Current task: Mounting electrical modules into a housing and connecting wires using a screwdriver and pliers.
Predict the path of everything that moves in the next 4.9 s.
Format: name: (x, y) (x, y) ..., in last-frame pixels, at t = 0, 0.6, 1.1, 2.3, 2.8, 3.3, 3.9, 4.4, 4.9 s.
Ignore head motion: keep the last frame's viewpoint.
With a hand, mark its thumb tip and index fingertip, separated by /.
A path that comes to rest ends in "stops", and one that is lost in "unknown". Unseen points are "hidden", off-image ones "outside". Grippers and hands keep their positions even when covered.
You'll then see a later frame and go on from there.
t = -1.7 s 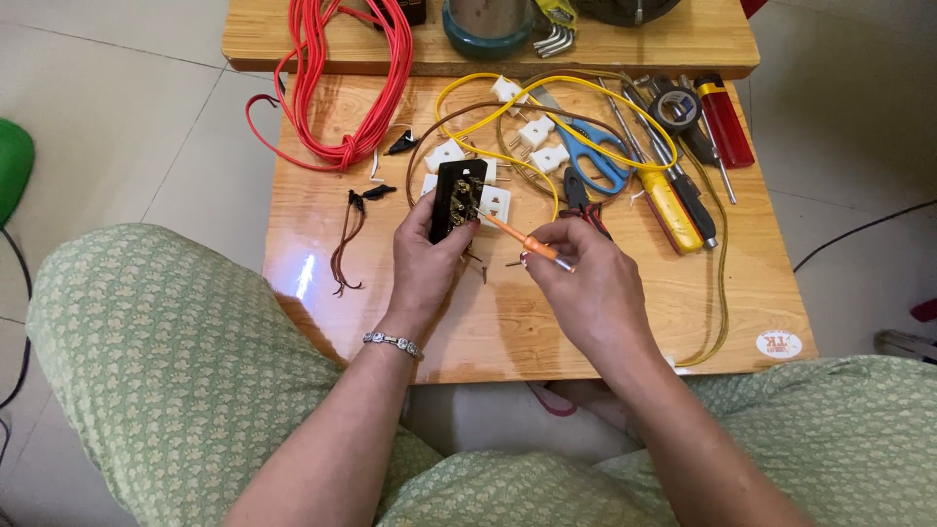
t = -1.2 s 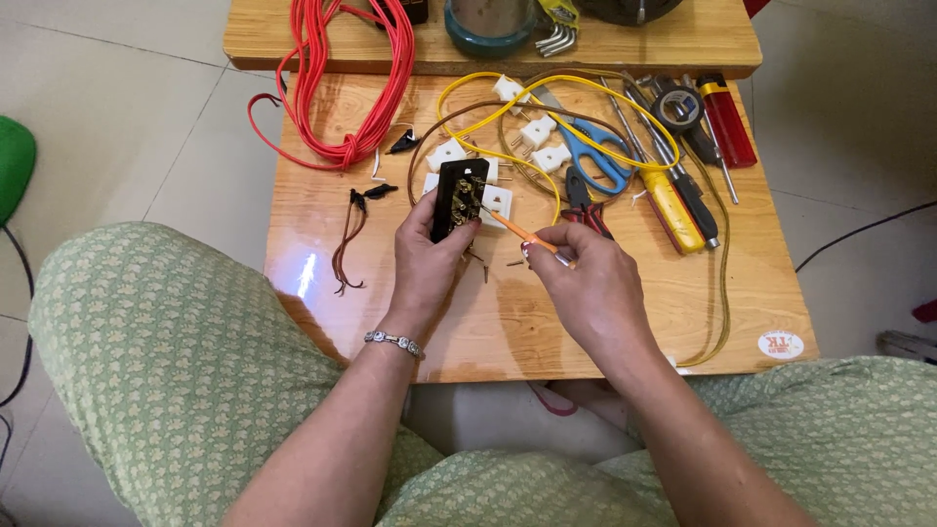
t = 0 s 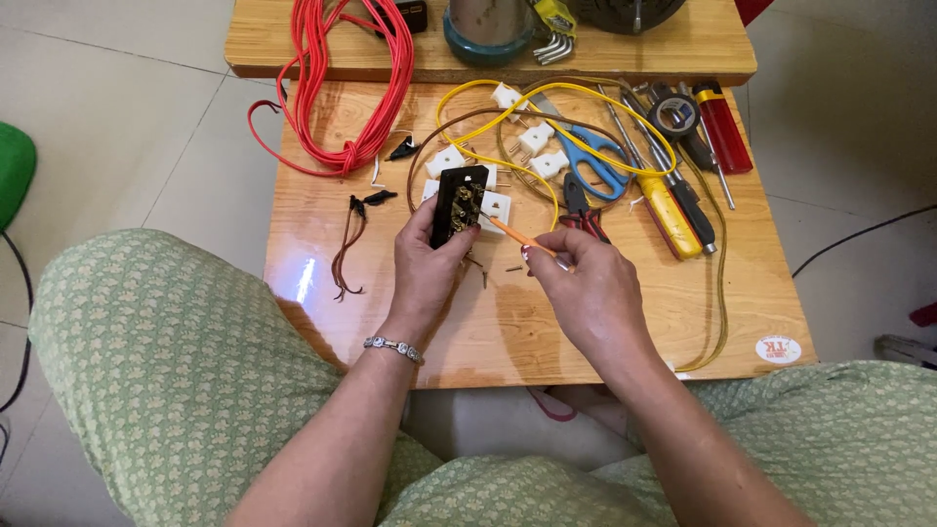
right hand: (534, 259)/(535, 254) (538, 252)/(526, 268) (533, 257)/(531, 279) (541, 256)/(533, 256) (530, 264)/(531, 257) (532, 264)/(536, 257) (540, 261)/(537, 244) stops

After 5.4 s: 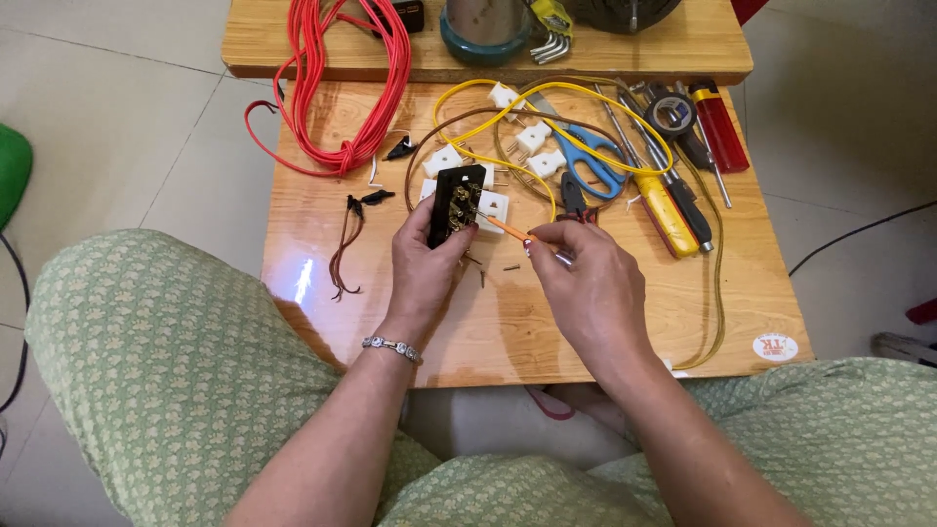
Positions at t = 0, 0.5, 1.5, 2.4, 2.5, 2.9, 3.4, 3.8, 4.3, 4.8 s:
black socket base with brass terminals: (455, 205) (455, 205) (453, 206) (427, 207) (430, 207) (464, 219) (470, 225) (457, 222) (468, 218) hidden
orange tester screwdriver: (521, 237) (515, 237) (526, 235) (602, 233) (603, 232) (596, 238) (585, 213) (589, 209) stops
left hand: (479, 229)/(459, 191) (479, 229)/(459, 189) (478, 229)/(460, 192) (445, 222)/(400, 168) (443, 225)/(402, 167) (473, 245)/(447, 171) (474, 253)/(469, 178) (460, 250)/(450, 181) (502, 233)/(521, 198) (509, 238)/(503, 229)
right hand: (533, 251)/(533, 240) (529, 254)/(531, 249) (525, 260)/(516, 233) (588, 255)/(596, 245) (587, 257)/(599, 247) (576, 258)/(598, 239) (525, 251)/(552, 247) (559, 235)/(562, 238) (527, 244)/(528, 238) (542, 235)/(545, 238)

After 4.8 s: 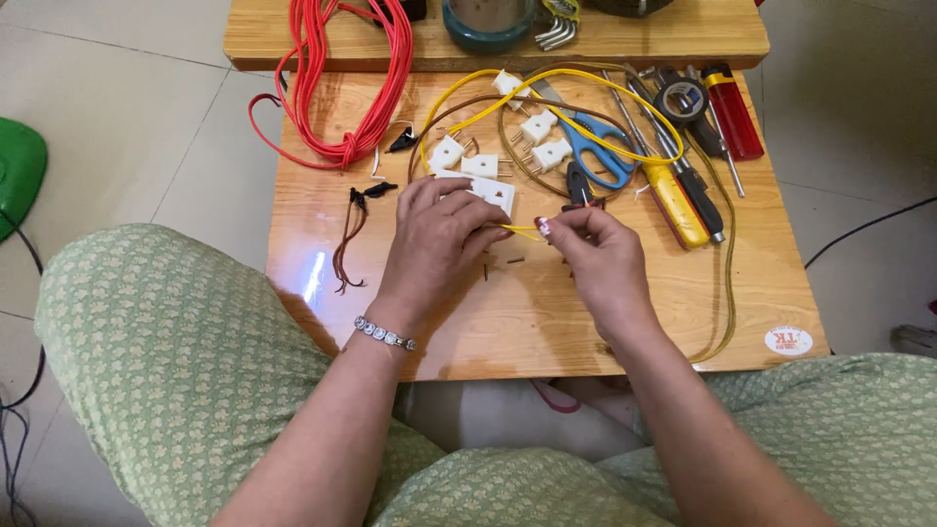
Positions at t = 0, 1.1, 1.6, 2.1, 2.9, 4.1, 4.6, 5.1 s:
orange tester screwdriver: (587, 205) (585, 234) (534, 244) stops
red and black pliers: (580, 189) (580, 189) (580, 189) (581, 215) (554, 229) (536, 216) (530, 220) (532, 241)
left hand: (510, 232)/(505, 223) (491, 209)/(492, 201) (495, 212)/(496, 205) (494, 203)/(499, 192) (493, 189)/(497, 188) (496, 186)/(500, 184) (487, 190)/(499, 189) (503, 195)/(508, 198)
right hand: (544, 229)/(548, 231) (589, 263)/(602, 246) (542, 253)/(559, 240) (561, 259)/(616, 235) (554, 264)/(539, 234) (534, 254)/(547, 212) (533, 256)/(535, 225) (516, 268)/(511, 269)

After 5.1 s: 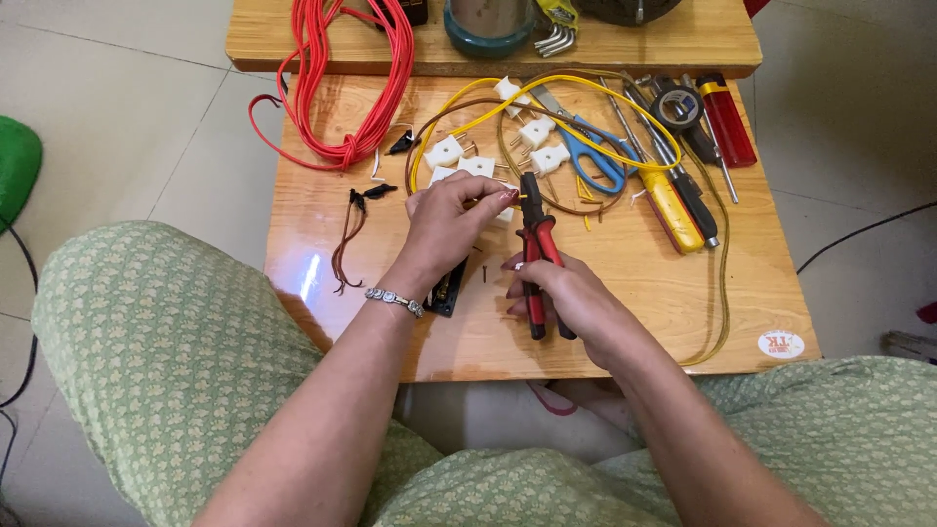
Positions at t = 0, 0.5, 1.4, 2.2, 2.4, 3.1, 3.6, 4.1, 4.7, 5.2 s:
red and black pliers: (537, 239) (541, 236) (527, 240) (527, 234) (526, 235) (561, 247) (629, 228) (645, 236) (650, 237) (639, 232)
left hand: (505, 195)/(509, 199) (508, 192)/(512, 196) (494, 179)/(496, 183) (498, 189)/(502, 194) (495, 188)/(501, 192) (499, 203)/(503, 185) (557, 225)/(557, 215) (568, 222)/(560, 216) (583, 233)/(576, 227) (575, 178)/(577, 178)
right hand: (518, 268)/(512, 269) (519, 265)/(511, 264) (504, 267)/(508, 261) (504, 260)/(503, 248) (505, 261)/(502, 251) (550, 255)/(531, 255) (622, 268)/(632, 250) (627, 263)/(658, 241) (627, 263)/(662, 242) (615, 261)/(647, 237)

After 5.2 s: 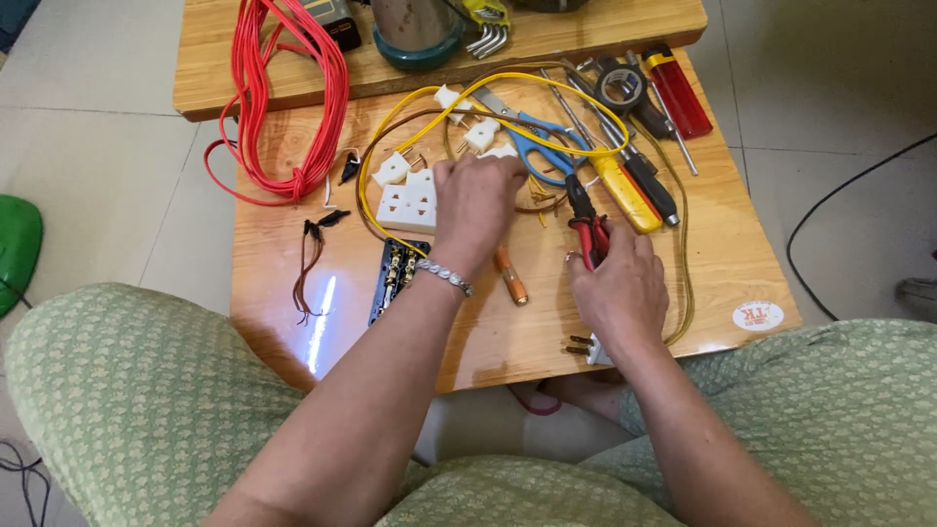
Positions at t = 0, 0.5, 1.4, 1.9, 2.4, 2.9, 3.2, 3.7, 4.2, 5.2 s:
red and black pliers: (587, 228) (583, 223) (558, 235) (553, 231) (549, 247) stops
left hand: (524, 182)/(525, 181) (407, 241)/(407, 224) (442, 303)/(439, 265) (441, 254)/(440, 243) (481, 247)/(477, 234) (478, 234)/(478, 230) (470, 220)/(474, 217) (465, 228)/(468, 226) (445, 211)/(454, 214) (363, 154)/(365, 160)
right hand: (574, 259)/(607, 230) (572, 254)/(604, 225) (544, 259)/(587, 229) (546, 240)/(572, 211) (496, 231)/(493, 216) (499, 227)/(505, 203) (496, 232)/(496, 226) (486, 245)/(481, 248) (462, 241)/(471, 252) (452, 284)/(465, 296)

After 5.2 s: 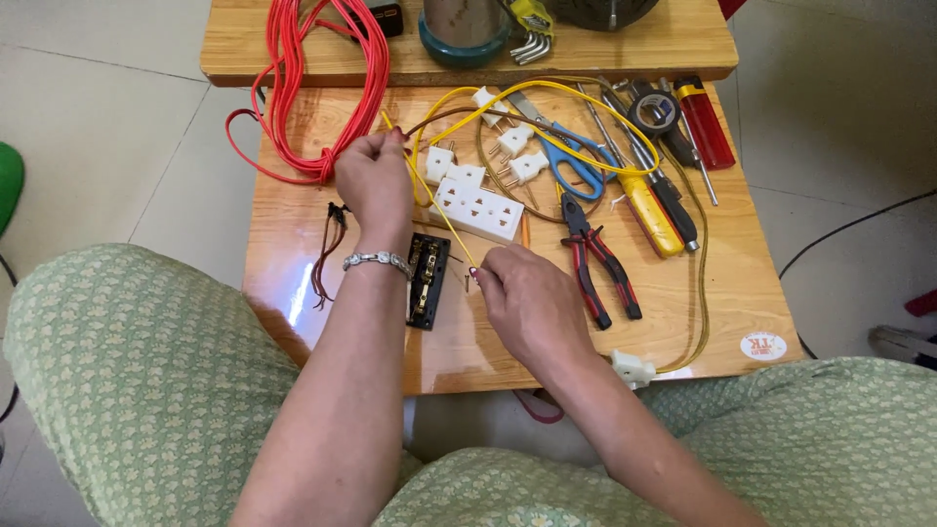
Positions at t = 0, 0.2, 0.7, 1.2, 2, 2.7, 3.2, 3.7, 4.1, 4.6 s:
left hand: (397, 135)/(397, 141) (354, 124)/(357, 128) (357, 86)/(363, 82) (504, 193)/(505, 191) (504, 222)/(505, 225) (473, 257)/(470, 227) (469, 217)/(468, 206) (459, 225)/(458, 222) (459, 226)/(456, 202) (475, 242)/(475, 227)
right hand: (481, 274)/(492, 288) (487, 285)/(493, 297) (523, 248)/(536, 260) (539, 220)/(547, 196) (533, 206)/(534, 222) (543, 203)/(543, 213) (506, 252)/(503, 241) (528, 238)/(531, 244) (532, 230)/(535, 236) (535, 222)/(537, 226)

